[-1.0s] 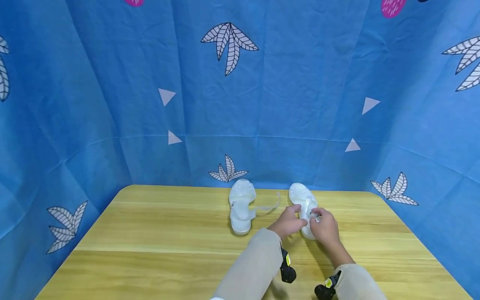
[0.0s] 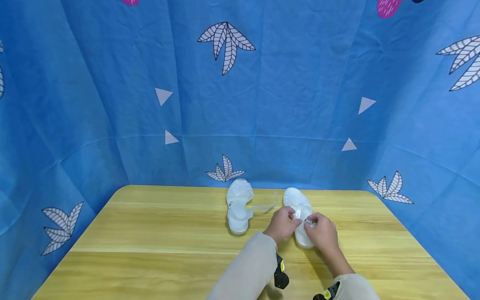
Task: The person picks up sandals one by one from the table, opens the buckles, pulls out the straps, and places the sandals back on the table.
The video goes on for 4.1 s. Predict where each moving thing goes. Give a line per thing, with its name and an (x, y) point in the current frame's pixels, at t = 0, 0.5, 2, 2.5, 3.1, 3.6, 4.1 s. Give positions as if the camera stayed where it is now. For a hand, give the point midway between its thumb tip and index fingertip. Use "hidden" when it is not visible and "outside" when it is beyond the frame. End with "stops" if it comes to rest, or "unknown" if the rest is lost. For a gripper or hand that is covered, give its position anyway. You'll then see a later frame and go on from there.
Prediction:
white plastic sandal: (299, 215) (298, 220) (290, 247) (286, 260) (283, 269) (284, 269) (282, 265)
left hand: (299, 215) (297, 222) (285, 248) (282, 267) (279, 282) (291, 258) (298, 287)
right hand: (308, 222) (307, 227) (300, 252) (298, 269) (297, 286) (300, 290) (304, 293)

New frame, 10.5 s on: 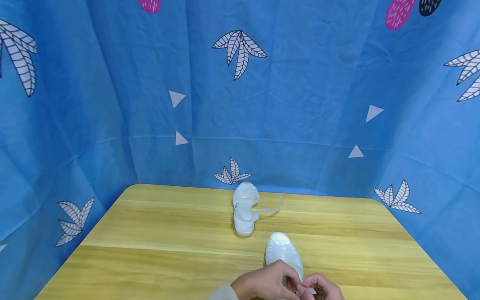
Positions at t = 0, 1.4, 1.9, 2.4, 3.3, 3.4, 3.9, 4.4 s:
left hand: (301, 295) (304, 289) (304, 288) (304, 289) (302, 287) (300, 286) (295, 283) (295, 283)

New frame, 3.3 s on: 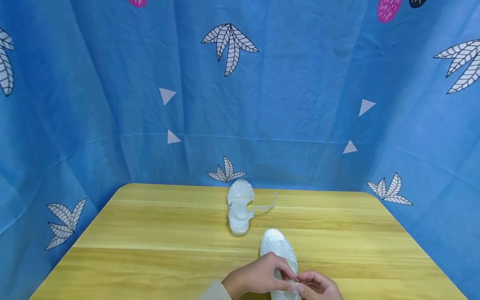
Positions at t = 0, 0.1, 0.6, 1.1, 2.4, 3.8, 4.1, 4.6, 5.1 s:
white plastic sandal: (279, 265) (279, 265) (279, 265) (279, 266) (282, 266) (274, 254) (273, 247) (271, 231) (271, 222)
left hand: (296, 282) (294, 281) (289, 278) (289, 278) (291, 272) (275, 282) (275, 274) (275, 254) (272, 243)
right hand: (296, 280) (295, 279) (294, 282) (296, 283) (294, 289) unknown

